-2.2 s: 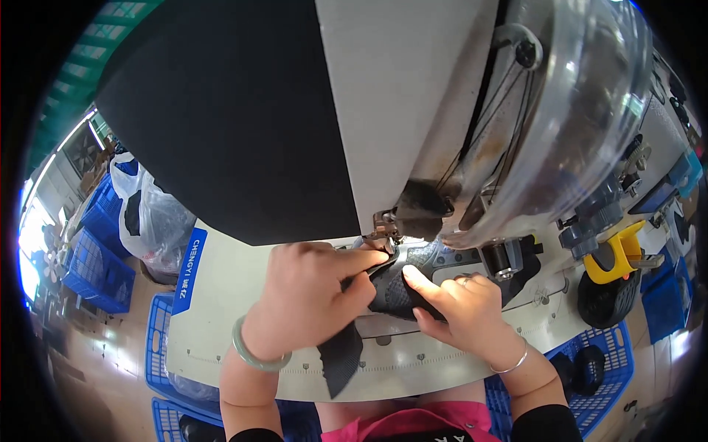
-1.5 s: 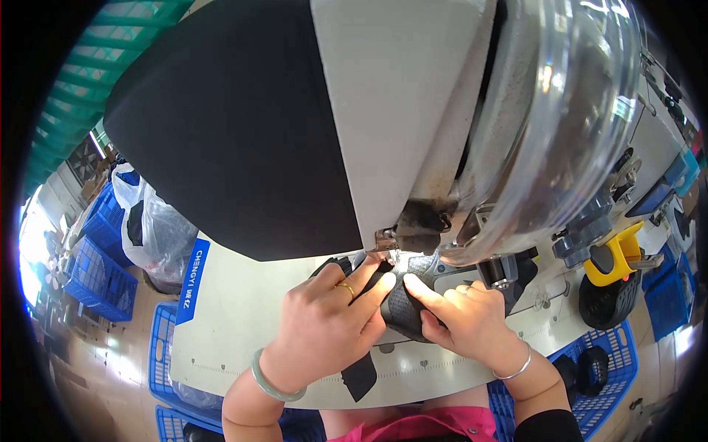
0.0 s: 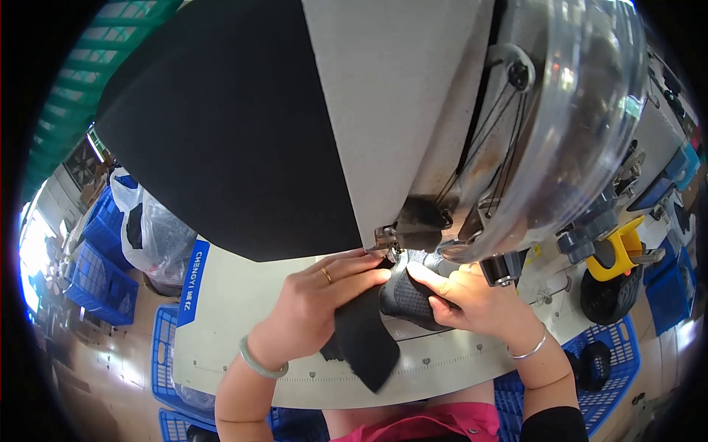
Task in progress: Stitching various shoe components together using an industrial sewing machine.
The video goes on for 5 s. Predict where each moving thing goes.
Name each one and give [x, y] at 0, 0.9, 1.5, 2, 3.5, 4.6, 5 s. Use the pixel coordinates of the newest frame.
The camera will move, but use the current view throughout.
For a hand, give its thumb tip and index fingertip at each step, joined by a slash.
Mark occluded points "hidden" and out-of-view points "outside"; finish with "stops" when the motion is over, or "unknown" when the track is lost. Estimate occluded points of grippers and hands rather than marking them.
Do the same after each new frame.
black perforated shoe upper: [412, 296] [429, 288] [429, 295] [430, 283] [430, 279] [431, 292] [431, 276]
curved black mesh fabric strip: [363, 329] [408, 333] [405, 291] [423, 326] [432, 320] [422, 277] [433, 309]
left hand: [352, 302]/[380, 273] [374, 307]/[393, 278] [360, 297]/[379, 268] [363, 309]/[391, 281] [380, 308]/[396, 287] [375, 295]/[385, 270] [380, 304]/[393, 282]
right hand: [430, 300]/[444, 301] [452, 272]/[428, 253] [422, 301]/[408, 292] [434, 302]/[417, 292] [429, 324]/[418, 301] [437, 297]/[415, 286] [427, 303]/[416, 284]

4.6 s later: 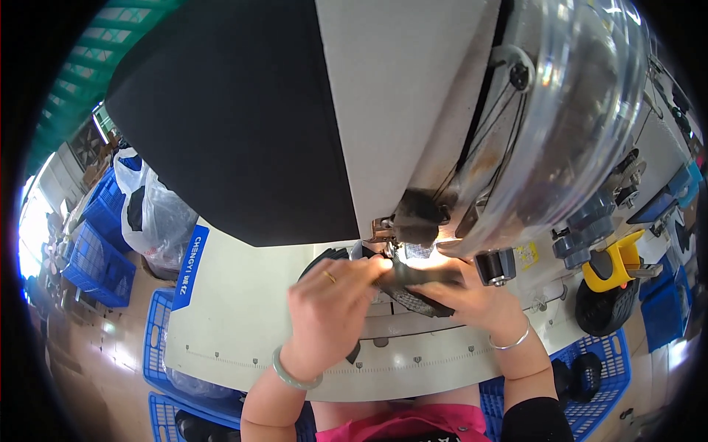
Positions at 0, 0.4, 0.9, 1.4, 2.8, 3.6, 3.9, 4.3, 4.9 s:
black perforated shoe upper: [426, 290] [427, 274] [425, 271] [415, 288] [425, 275] [424, 264] [416, 289] [425, 282] [419, 268]
curved black mesh fabric strip: [418, 274] [427, 307] [425, 301] [387, 252] [421, 298] [418, 298] [417, 266] [419, 304] [408, 288]
left hand: [370, 289]/[382, 265] [375, 299]/[389, 277] [374, 293]/[387, 269] [374, 271]/[376, 257] [375, 303]/[389, 276] [373, 296]/[388, 270] [382, 282]/[387, 263] [378, 308]/[390, 280] [372, 291]/[385, 268]
right hand: [432, 296]/[410, 283] [422, 301]/[412, 281] [418, 304]/[414, 282] [430, 299]/[398, 278] [437, 308]/[409, 286] [423, 306]/[410, 289] [420, 310]/[399, 287] [429, 313]/[408, 283] [417, 306]/[404, 289]

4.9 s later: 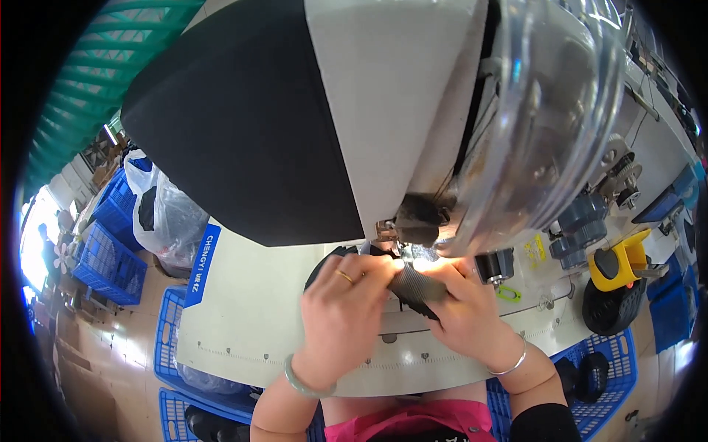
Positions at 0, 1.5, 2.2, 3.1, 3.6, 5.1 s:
black perforated shoe upper: [426, 265] [421, 292] [432, 277] [430, 267] [430, 268] [428, 259]
curved black mesh fabric strip: [414, 285] [419, 265] [422, 298] [413, 291] stops
left hand: [379, 288]/[392, 265] [388, 280]/[392, 263] [382, 305]/[397, 274] [383, 293]/[392, 268] [381, 304]/[394, 277] [377, 295]/[393, 273]
right hand: [423, 303]/[411, 286] [412, 305]/[400, 280] [438, 308]/[426, 294] [414, 310]/[408, 285] [431, 313]/[415, 289] [431, 314]/[413, 284]

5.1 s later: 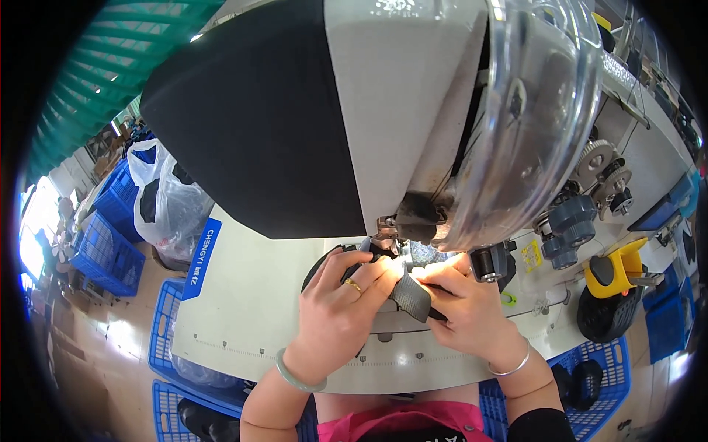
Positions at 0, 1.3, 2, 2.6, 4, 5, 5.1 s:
black perforated shoe upper: [427, 261] [426, 258] [430, 255] [431, 256] [433, 259] [435, 269] [429, 277]
curved black mesh fabric strip: [410, 295] [410, 292] [410, 291] [408, 290] [406, 286] [400, 279] [398, 271]
right hand: [429, 316]/[411, 285] [413, 308]/[416, 296] [422, 306]/[415, 287] [411, 310]/[410, 295] [413, 314]/[408, 296] [434, 288]/[449, 279] [430, 293]/[446, 282]

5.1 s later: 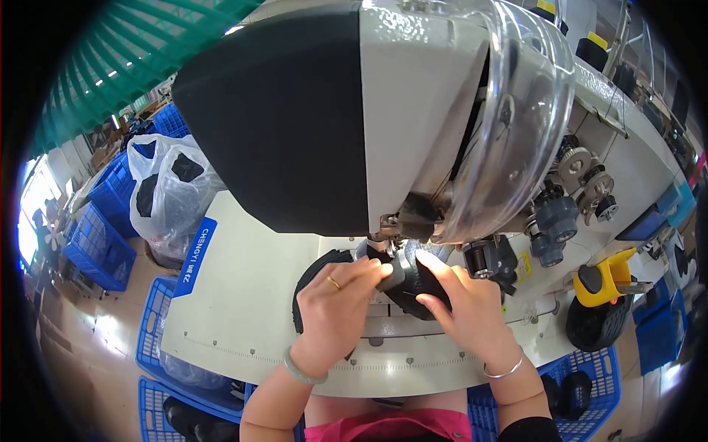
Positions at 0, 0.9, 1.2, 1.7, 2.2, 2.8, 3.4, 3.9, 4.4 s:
black perforated shoe upper: [423, 283] [421, 294] [417, 293] [415, 298] [409, 297] [405, 296] stops
curved black mesh fabric strip: [393, 275] [396, 280] [390, 268] [395, 277] [393, 272] [393, 268] [392, 267] [388, 260] [388, 260]
left hand: [371, 290]/[382, 271] [369, 295]/[389, 272] [370, 284]/[382, 266] [374, 289]/[389, 275] [371, 289]/[387, 272] [372, 279]/[385, 266] [368, 284]/[384, 274] [367, 273]/[382, 264] [371, 273]/[384, 264]
right hand: [423, 298]/[439, 287] [420, 297]/[431, 290] [416, 299]/[425, 287] [414, 297]/[422, 283] [408, 294]/[419, 280] [409, 293]/[419, 254] [405, 293]/[417, 288] [403, 285]/[413, 277] [407, 282]/[416, 284]

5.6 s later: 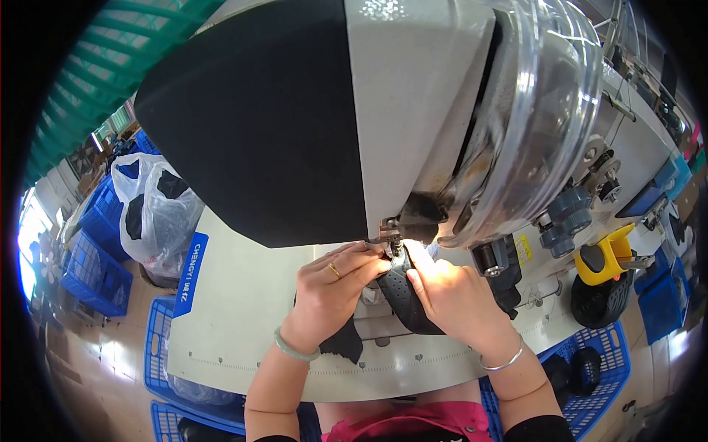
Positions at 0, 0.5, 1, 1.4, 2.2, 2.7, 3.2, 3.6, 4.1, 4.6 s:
black perforated shoe upper: [407, 292] [408, 292] [423, 283] [418, 277] [409, 268] [404, 263] [391, 250] [337, 257] [233, 269] [380, 370]
curved black mesh fabric strip: [386, 255] [386, 253] [384, 256] [384, 256] [377, 261] [377, 261] [372, 257] hidden hidden hidden
left hand: [368, 273]/[383, 262] [367, 272]/[381, 262] [370, 274]/[385, 264] [374, 274]/[384, 265] [378, 294]/[386, 273] [384, 297]/[391, 269] [381, 292]/[386, 264] [343, 223]/[344, 205] [214, 230]/[203, 219] [365, 320]/[367, 341]
right hand: [412, 281]/[412, 247] [412, 278]/[414, 248] [421, 240]/[429, 240] [419, 238]/[424, 227] [429, 287]/[413, 260] [427, 277]/[411, 253] [423, 266]/[414, 248] [424, 262]/[419, 245] [392, 307]/[365, 272] [407, 311]/[402, 328]

